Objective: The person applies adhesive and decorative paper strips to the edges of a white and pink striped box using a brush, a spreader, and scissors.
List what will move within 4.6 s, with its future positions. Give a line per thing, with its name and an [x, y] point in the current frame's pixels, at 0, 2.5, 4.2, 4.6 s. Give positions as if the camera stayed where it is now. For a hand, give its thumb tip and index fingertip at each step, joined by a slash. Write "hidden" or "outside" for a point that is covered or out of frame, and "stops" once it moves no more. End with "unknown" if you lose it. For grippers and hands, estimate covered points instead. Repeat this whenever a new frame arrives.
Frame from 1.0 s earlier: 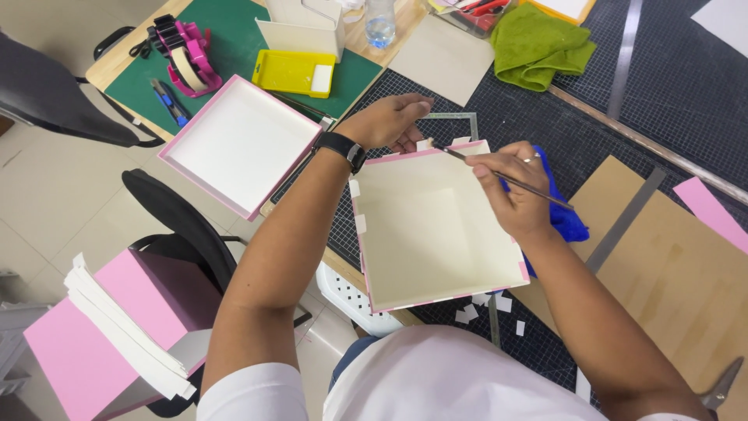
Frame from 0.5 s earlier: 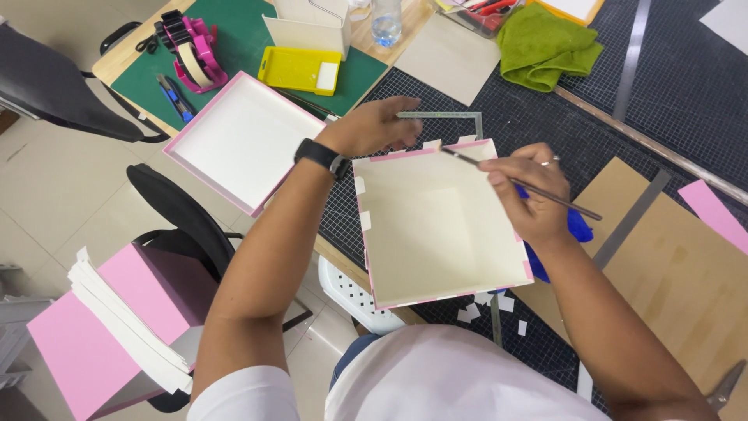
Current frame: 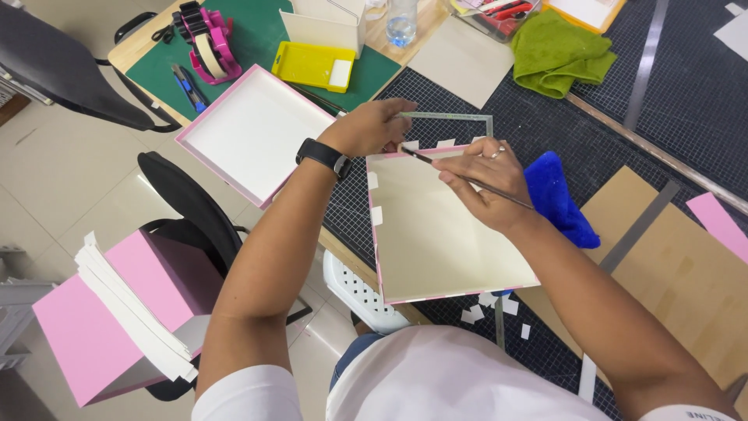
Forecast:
pink and white striped box: [450, 225] [441, 225] [438, 220] [378, 180]
thin glue brush: [470, 179] outside hidden hidden
left hand: [408, 120]/[416, 108] [582, 363]/[595, 330] [474, 296]/[484, 289] [312, 206]/[350, 197]
right hand: [443, 171]/[435, 168] outside outside [612, 337]/[634, 337]

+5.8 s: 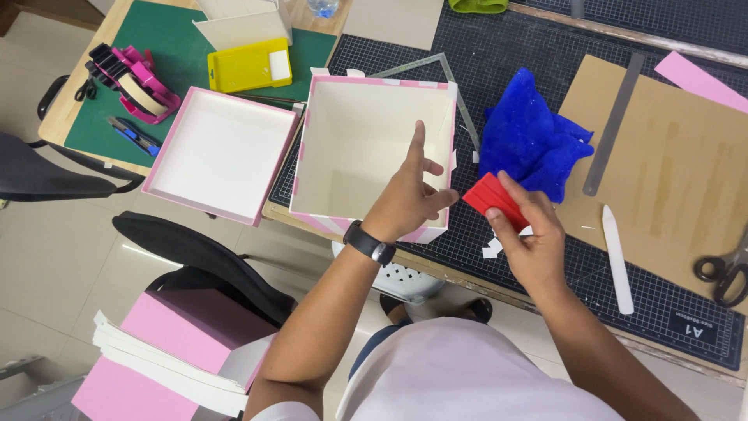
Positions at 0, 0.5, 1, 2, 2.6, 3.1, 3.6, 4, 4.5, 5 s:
pink and white striped box: [372, 158] [372, 159] [372, 159] [372, 158] [372, 157] [370, 157] [360, 138] [352, 129] stops
red plastic spreader: [496, 202] [475, 203] [507, 171] [514, 141] [488, 122] [534, 122] [601, 202] [577, 209] stops
blue cloth: [529, 138] [529, 138] [529, 138] [529, 138] [529, 138] [529, 138] [529, 138] [531, 138] [555, 176] [560, 158]
left hand: [454, 199]/[416, 130] [439, 172]/[415, 135] [468, 158]/[419, 98] [475, 114]/[419, 79] [447, 127]/[409, 79] [469, 126]/[417, 61] [427, 184]/[446, 83] [537, 239]/[551, 179] [583, 175]/[570, 172] [578, 143]/[584, 155]
right hand: [491, 212]/[504, 176] [474, 209]/[473, 174] [503, 180]/[516, 145] [503, 152]/[513, 116] [480, 135]/[483, 99] [521, 131]/[535, 101] [595, 206]/[617, 189] [550, 178]/[576, 168] [599, 160]/[593, 169] [578, 154]/[591, 131]

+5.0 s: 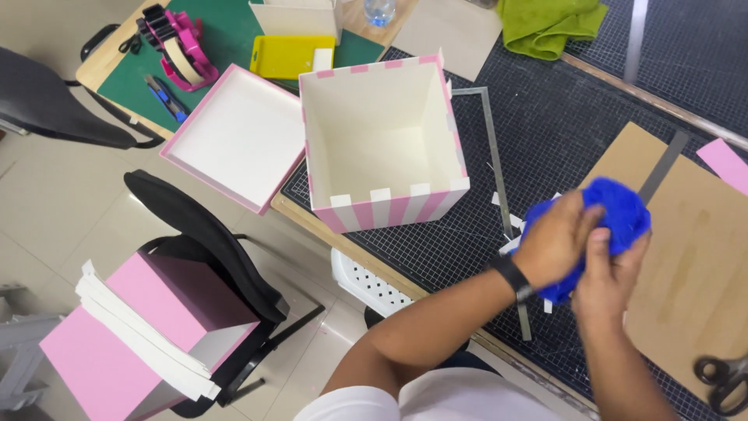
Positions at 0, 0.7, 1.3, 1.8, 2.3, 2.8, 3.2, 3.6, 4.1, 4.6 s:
blue cloth: [590, 232] [424, 224] [437, 205] [570, 233] [606, 269] [573, 166] [536, 168] stops
left hand: [612, 221]/[614, 234] [425, 127]/[424, 117] [417, 114]/[417, 112] [574, 281]/[577, 188] [578, 275]/[583, 241] [446, 255]/[426, 264] [425, 193]/[418, 196] [425, 190]/[419, 191] [428, 196]/[422, 191] [391, 203]/[385, 198]
right hand: [609, 231]/[626, 210] [443, 222]/[448, 196] [446, 179]/[456, 156] [633, 249]/[645, 219] [652, 225]/[654, 230] [582, 151]/[619, 141] [471, 130]/[481, 116] [441, 182]/[438, 176] [436, 192]/[431, 183] [422, 194]/[423, 191]

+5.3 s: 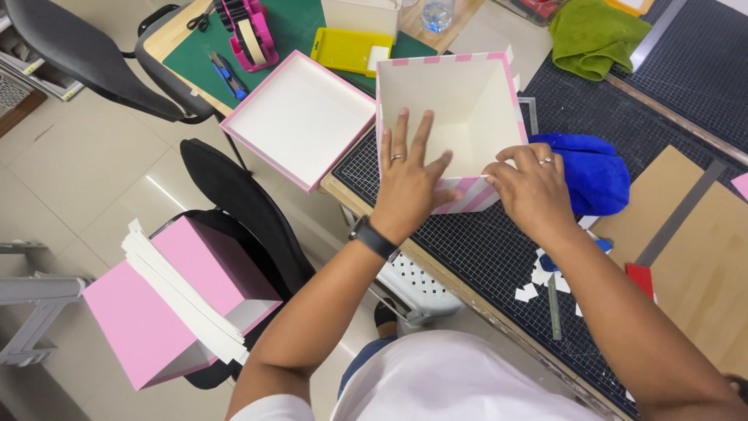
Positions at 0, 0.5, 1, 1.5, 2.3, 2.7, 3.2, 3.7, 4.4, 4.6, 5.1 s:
pink and white striped box: [451, 129] [449, 130] [450, 129] [455, 125] [446, 141] [448, 151] [448, 127] [468, 139] stops
white bone folder: [667, 289] [667, 289] [667, 289] [667, 289] [650, 233] [463, 180] [572, 216] [521, 234] [512, 212] [508, 216] [507, 216]
left hand: [458, 196]/[451, 161] [424, 181]/[416, 178] [427, 190]/[417, 173] [421, 189]/[407, 184] [422, 76]/[442, 28] [407, 89]/[403, 87] [430, 65]/[432, 70] [513, 183]/[548, 145] [511, 144]/[507, 106] stops
right hand: [488, 177]/[488, 178] [488, 177]/[490, 174] [490, 179]/[492, 176] [558, 266]/[572, 254] [612, 314]/[621, 299] [466, 265]/[464, 227] [565, 275]/[572, 252] [519, 269]/[519, 251] [505, 256]/[507, 235] stops

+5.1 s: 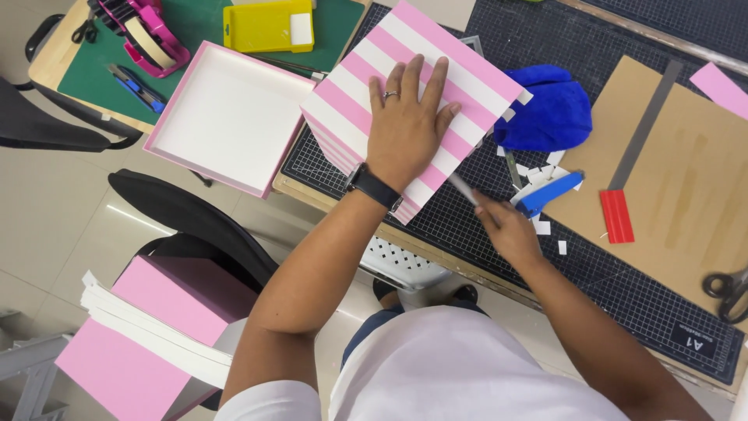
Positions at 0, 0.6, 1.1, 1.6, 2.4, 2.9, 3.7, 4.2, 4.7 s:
white bone folder: [464, 189] [450, 204] [457, 195] [431, 222] [442, 220] [433, 224] [428, 230] [448, 208] [441, 213]
right hand: [479, 211]/[475, 191] [462, 234]/[459, 212] [468, 218]/[465, 197] [449, 255]/[443, 231] [452, 240]/[447, 221] [450, 240]/[444, 218] [448, 250]/[442, 227] [461, 228]/[458, 207] [459, 227]/[454, 207]

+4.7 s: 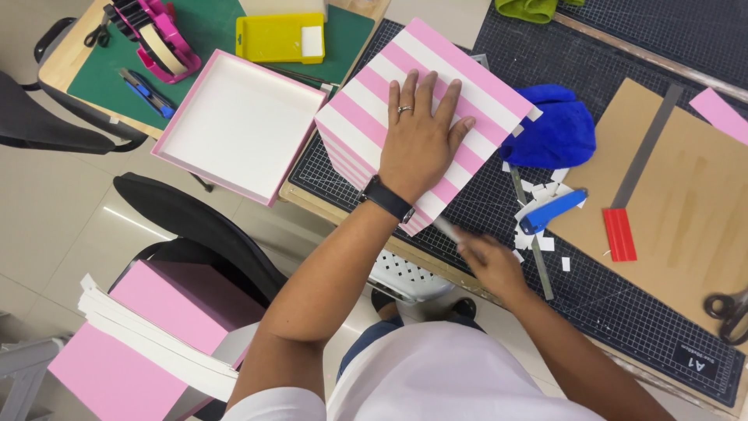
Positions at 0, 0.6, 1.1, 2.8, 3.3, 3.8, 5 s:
pink and white striped box: [423, 124] [418, 124] [396, 103] [433, 153] [476, 179] [468, 176] [446, 142]
white bone folder: [448, 229] [455, 230] [636, 259] [639, 282] stops
large black-handled scissors with shiny blades: hidden hidden hidden outside hidden hidden [603, 154]
left hand: [473, 123]/[456, 84] [506, 146]/[494, 94] [493, 88]/[537, 45] [397, 174]/[338, 160] [429, 236]/[362, 212] [332, 126]/[341, 117] [413, 213]/[396, 142]
right hand: [465, 244]/[460, 223] [475, 259]/[469, 248] [621, 281]/[644, 272] outside unknown

